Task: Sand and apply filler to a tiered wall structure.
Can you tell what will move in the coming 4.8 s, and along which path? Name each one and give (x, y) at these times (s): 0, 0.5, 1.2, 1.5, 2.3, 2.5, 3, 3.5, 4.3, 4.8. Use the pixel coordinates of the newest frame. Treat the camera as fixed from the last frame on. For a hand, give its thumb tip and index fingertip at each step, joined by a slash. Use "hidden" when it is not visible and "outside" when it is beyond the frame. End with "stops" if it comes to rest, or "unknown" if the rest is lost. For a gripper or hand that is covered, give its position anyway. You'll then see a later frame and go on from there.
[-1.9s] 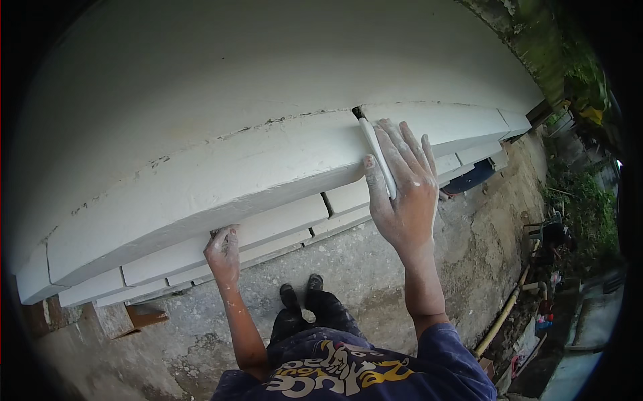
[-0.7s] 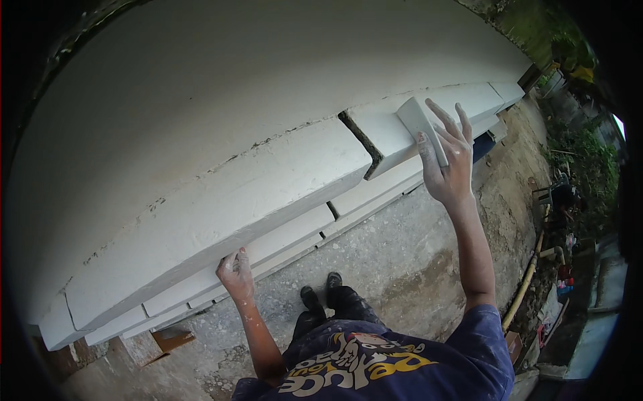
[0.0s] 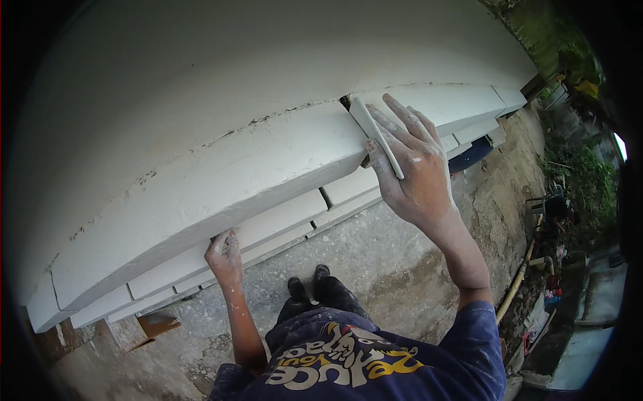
folded white sandpaper: (375, 134) (387, 159) (373, 117) (367, 129) (362, 139) (361, 143) (391, 160) (423, 111) (393, 140) (409, 125)
right hand: (374, 147)/(370, 117) (384, 171)/(378, 152) (375, 126)/(369, 121) (368, 136)/(364, 114) (364, 148)/(360, 109) (364, 160)/(368, 122) (393, 152)/(387, 127) (426, 121)/(423, 105) (403, 144)/(399, 128) (410, 136)/(406, 118)

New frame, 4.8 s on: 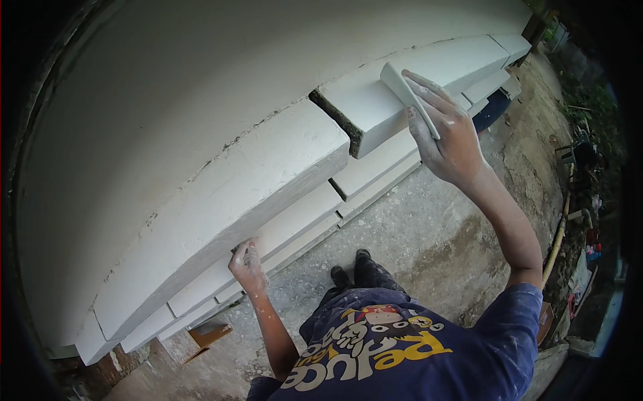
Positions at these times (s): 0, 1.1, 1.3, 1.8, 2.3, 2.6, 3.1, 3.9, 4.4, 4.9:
folded white sandpaper: (408, 97) (383, 120) (396, 126) (320, 172) (348, 129) (363, 134) (349, 106) (328, 110) (315, 128) (318, 185)
right hand: (411, 110)/(404, 90) (392, 123)/(388, 93) (394, 149)/(382, 117) (330, 178)/(318, 145) (345, 141)/(347, 118) (356, 143)/(354, 129) (342, 122)/(341, 109) (328, 132)/(326, 109) (321, 151)/(316, 122) (319, 189)/(315, 156)

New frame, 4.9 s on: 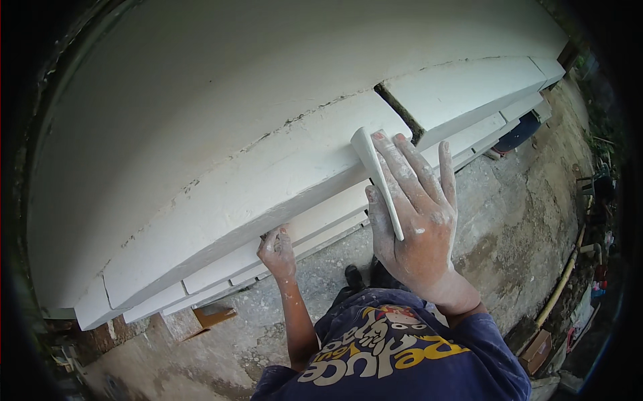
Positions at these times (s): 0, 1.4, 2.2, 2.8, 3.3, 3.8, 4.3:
folded white sandpaper: (377, 175) (361, 146) (331, 191) (349, 194) (390, 201) (379, 165) (350, 180)
metal putty knife: (266, 237) (266, 231) (264, 226) (261, 228) (260, 226) (275, 228) (278, 228)
left hand: (282, 229)/(282, 226) (280, 230)/(284, 228) (284, 229)/(286, 226) (279, 229)/(283, 227) (278, 228)/(283, 228) (284, 247)/(286, 242) (281, 247)/(286, 246)
right hand: (377, 179)/(377, 146) (367, 160)/(364, 130) (344, 206)/(330, 165) (340, 197)/(353, 167) (366, 214)/(402, 177) (329, 170)/(403, 155) (339, 176)/(391, 154)

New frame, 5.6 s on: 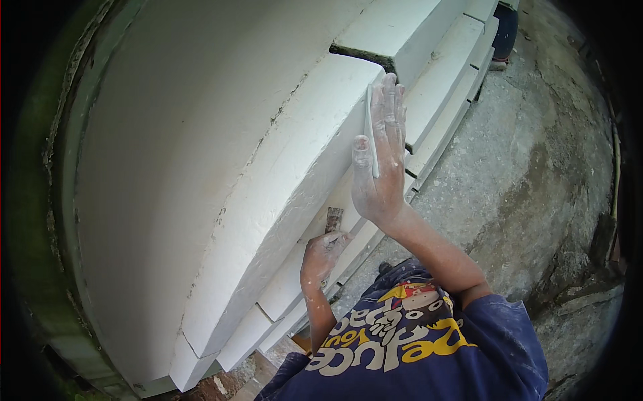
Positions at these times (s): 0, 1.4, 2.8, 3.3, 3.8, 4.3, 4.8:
folded white sandpaper: (372, 128) (374, 120) (379, 110) (373, 135) (379, 145) (391, 118) (395, 122)
left hand: (344, 240)/(345, 239) (340, 231)/(346, 238) (337, 229)/(345, 235) (342, 228)/(349, 234) stops
right hand: (352, 145)/(371, 95) (368, 125)/(384, 78) (362, 132)/(376, 80) (365, 147)/(373, 102) (371, 145)/(380, 103) (376, 131)/(384, 87) (380, 130)/(389, 87)

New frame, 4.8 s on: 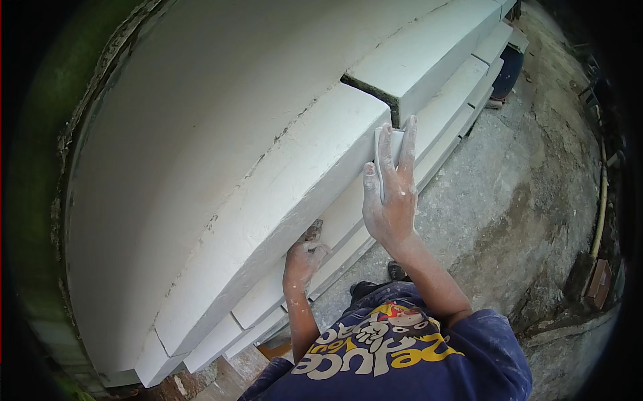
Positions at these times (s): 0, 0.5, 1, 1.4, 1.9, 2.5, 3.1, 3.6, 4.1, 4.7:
folded white sandpaper: (386, 155) (395, 152) (392, 150) (377, 154) (340, 205) (339, 229) (399, 223) (378, 199) (361, 183) (362, 178)
metal putty knife: (313, 234) (314, 233) (312, 236) (317, 234) (314, 238) (362, 266) (368, 248) (420, 151) (425, 132) (413, 133)
left hand: (323, 248)/(325, 252) (322, 246)/(327, 251) (321, 247)/(327, 253) (324, 246)/(330, 253) (327, 242)/(327, 243) (350, 262)/(349, 247) (385, 236)/(372, 226) (370, 204)/(353, 211) (364, 156)/(339, 192) (373, 153)/(341, 173)
right hand: (371, 162)/(386, 122) (376, 160)/(388, 124) (371, 162)/(382, 122) (365, 168)/(370, 127) (333, 205)/(332, 178) (371, 229)/(340, 238) (423, 215)/(392, 192) (439, 152)/(429, 143) (440, 130)/(432, 125) (430, 128)/(420, 124)

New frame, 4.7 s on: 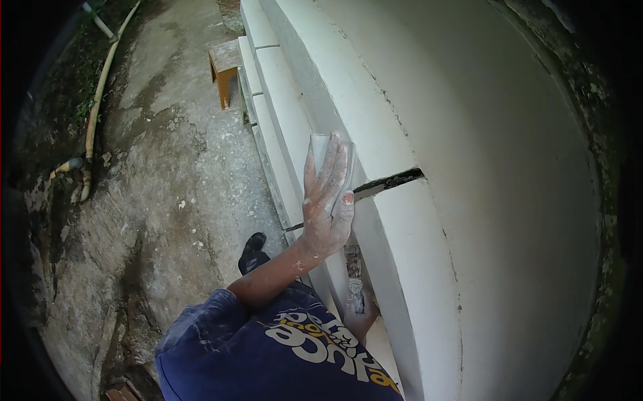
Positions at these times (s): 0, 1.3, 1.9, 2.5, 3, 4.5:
folded white sandpaper: (331, 162) (318, 125) (336, 141) (340, 163) (283, 140) (327, 137)
metal putty knife: (355, 278) (354, 290) (347, 281) (300, 229) (268, 119) (277, 95)
left hand: (349, 188)/(343, 145) (337, 169)/(342, 132) (327, 154)/(352, 151) (321, 170)/(345, 167) (261, 129)/(278, 152) (287, 101)/(281, 108)
right hand: (351, 297)/(360, 289) (348, 283)/(356, 277) (342, 273)/(354, 274) (282, 236)/(292, 241) (249, 141)/(261, 143) (339, 138)/(361, 168)

